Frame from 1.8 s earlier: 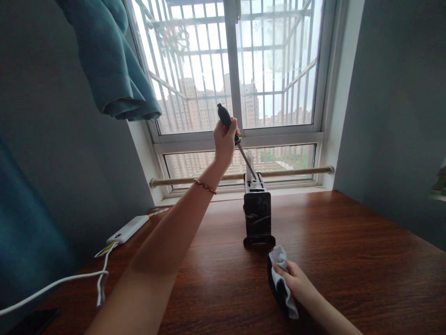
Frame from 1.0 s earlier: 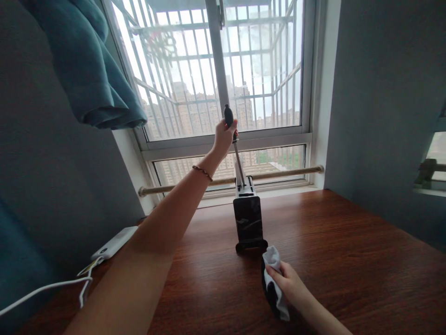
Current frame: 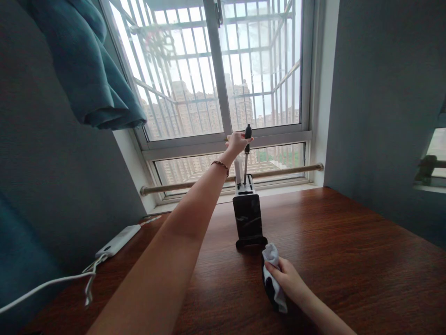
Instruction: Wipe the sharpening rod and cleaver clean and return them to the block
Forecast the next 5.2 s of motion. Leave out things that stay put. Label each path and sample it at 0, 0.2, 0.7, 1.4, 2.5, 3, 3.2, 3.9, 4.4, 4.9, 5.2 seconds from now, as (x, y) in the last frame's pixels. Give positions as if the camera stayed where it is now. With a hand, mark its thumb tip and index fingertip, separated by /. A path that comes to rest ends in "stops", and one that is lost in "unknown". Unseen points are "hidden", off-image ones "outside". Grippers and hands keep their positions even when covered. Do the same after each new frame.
black-handled sharpening rod: (247, 150) (245, 162) (246, 172) stops
cleaver with white handle: (238, 169) (238, 169) (238, 169) (238, 169) (233, 164) (231, 133) (233, 100) (240, 267) (239, 277) (251, 266) (249, 276)
black and white cloth: (272, 278) (273, 278) (273, 278) (274, 291) (281, 290) (281, 290) (281, 290) (281, 290) (281, 290) (281, 290) (277, 295)
left hand: (251, 136)/(248, 133) (248, 151)/(245, 148) (253, 166)/(246, 160) (230, 175)/(227, 170) (189, 239)/(199, 225) (194, 240)/(203, 224) (211, 231)/(220, 221) (254, 270)/(260, 262) outside/(270, 308) outside (236, 327)/(235, 327)
right hand: (265, 262)/(268, 271) (265, 262)/(269, 271) (266, 262)/(269, 270) (267, 283)/(271, 278) (230, 149)/(231, 149) (235, 91)/(231, 98) (255, 57)/(253, 55) (288, 301)/(304, 273) outside outside (290, 313)/(279, 303)

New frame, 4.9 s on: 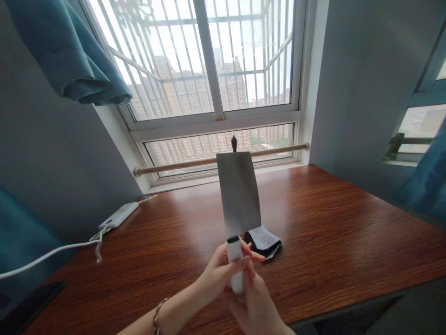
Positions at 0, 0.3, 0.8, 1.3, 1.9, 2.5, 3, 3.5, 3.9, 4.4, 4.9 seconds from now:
cleaver with white handle: (238, 212) (236, 221) (247, 229) (251, 230) (253, 230) (258, 232) (251, 228) (254, 226) (249, 236) (252, 234) (251, 237)
black and white cloth: (263, 243) (261, 243) (282, 230) (254, 243) (247, 231) (240, 245) (254, 254) (244, 239) (266, 211) (248, 234) (273, 206)
left hand: (249, 259)/(251, 256) (226, 252)/(225, 253) (231, 234)/(231, 246) (239, 241)/(235, 248) (240, 251)/(235, 247) (242, 251)/(238, 256) (239, 250)/(235, 246) (238, 250)/(237, 246) (237, 252)/(234, 246) stops
right hand: (229, 293)/(229, 261) (268, 247)/(261, 242) (289, 230)/(280, 225) (269, 248)/(247, 236) (252, 231)/(239, 224) (250, 247)/(236, 240) (260, 253)/(251, 250) (256, 242)/(240, 229) (273, 216)/(262, 205) (257, 235)/(242, 225) (281, 210)/(269, 198)

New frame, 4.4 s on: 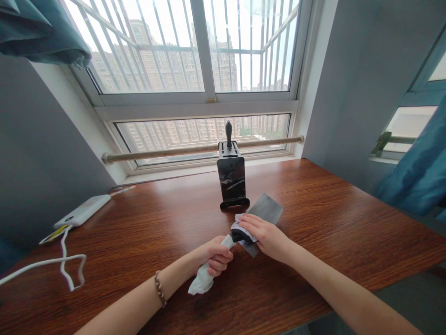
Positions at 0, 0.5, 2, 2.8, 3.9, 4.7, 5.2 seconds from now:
cleaver with white handle: (247, 233) (246, 237) (242, 230) (242, 229) (247, 231) (237, 217) (247, 223)
black and white cloth: (242, 231) (268, 201) (264, 207) (272, 206) (287, 200) (296, 193) (287, 203)
left hand: (234, 257)/(230, 249) (233, 260)/(229, 251) (231, 253)/(227, 246) (230, 253)/(226, 247) (231, 260)/(228, 251) (232, 242)/(224, 241) (230, 245)/(226, 235)
right hand: (254, 235)/(238, 224) (279, 206)/(266, 194) (274, 215)/(261, 204) (275, 208)/(270, 206) (280, 193)/(278, 193) (297, 185)/(295, 184) (281, 194)/(277, 194)

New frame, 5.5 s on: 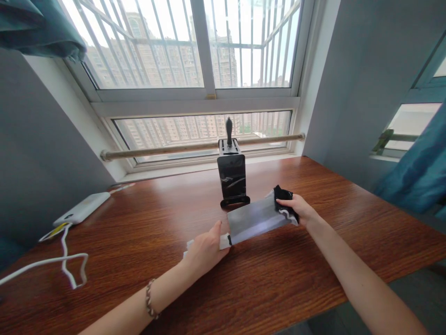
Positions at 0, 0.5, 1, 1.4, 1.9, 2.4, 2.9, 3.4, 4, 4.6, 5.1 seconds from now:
black and white cloth: (286, 204) (284, 203) (295, 194) (240, 239) (259, 233) (289, 214) (270, 222) (245, 241) (274, 229) (303, 209) (234, 241)
left hand: (228, 244)/(224, 226) (232, 244)/(225, 244) (234, 243)/(224, 241) (230, 243)/(224, 241) (234, 245)/(225, 243) (233, 243)/(224, 243) (234, 245)/(225, 243) (230, 249)/(226, 245) (235, 247)/(226, 245) (236, 247)/(226, 244) (234, 247)/(227, 241)
right hand: (278, 195)/(274, 196) (276, 197)/(273, 196) (291, 187)/(290, 184) (247, 246)/(236, 230) (270, 235)/(253, 226) (292, 217)/(284, 208) (274, 226)/(264, 213) (244, 246)/(236, 238) (281, 230)/(267, 225) (301, 214)/(293, 202) (246, 245)/(224, 237)

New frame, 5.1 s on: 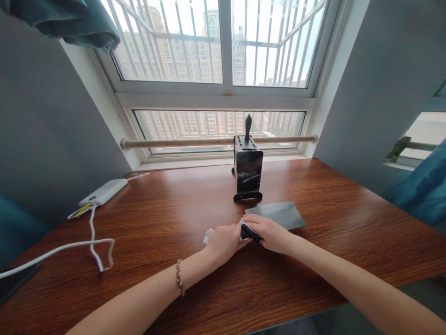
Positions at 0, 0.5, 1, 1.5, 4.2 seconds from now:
cleaver with white handle: (265, 216) (262, 228) (262, 225) (264, 222) (260, 217)
black and white cloth: (249, 232) (247, 219) (257, 210) hidden (306, 226)
right hand: (261, 236)/(241, 227) (246, 221)/(240, 217) (255, 213)/(252, 207) unknown

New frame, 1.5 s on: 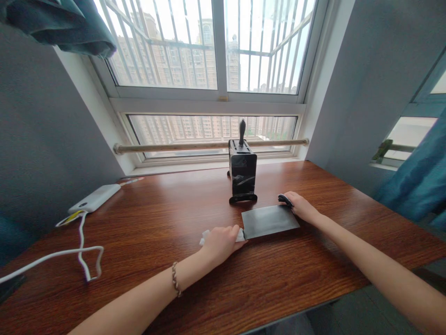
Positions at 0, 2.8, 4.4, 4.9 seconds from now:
black and white cloth: hidden (300, 225) (300, 217) (256, 244)

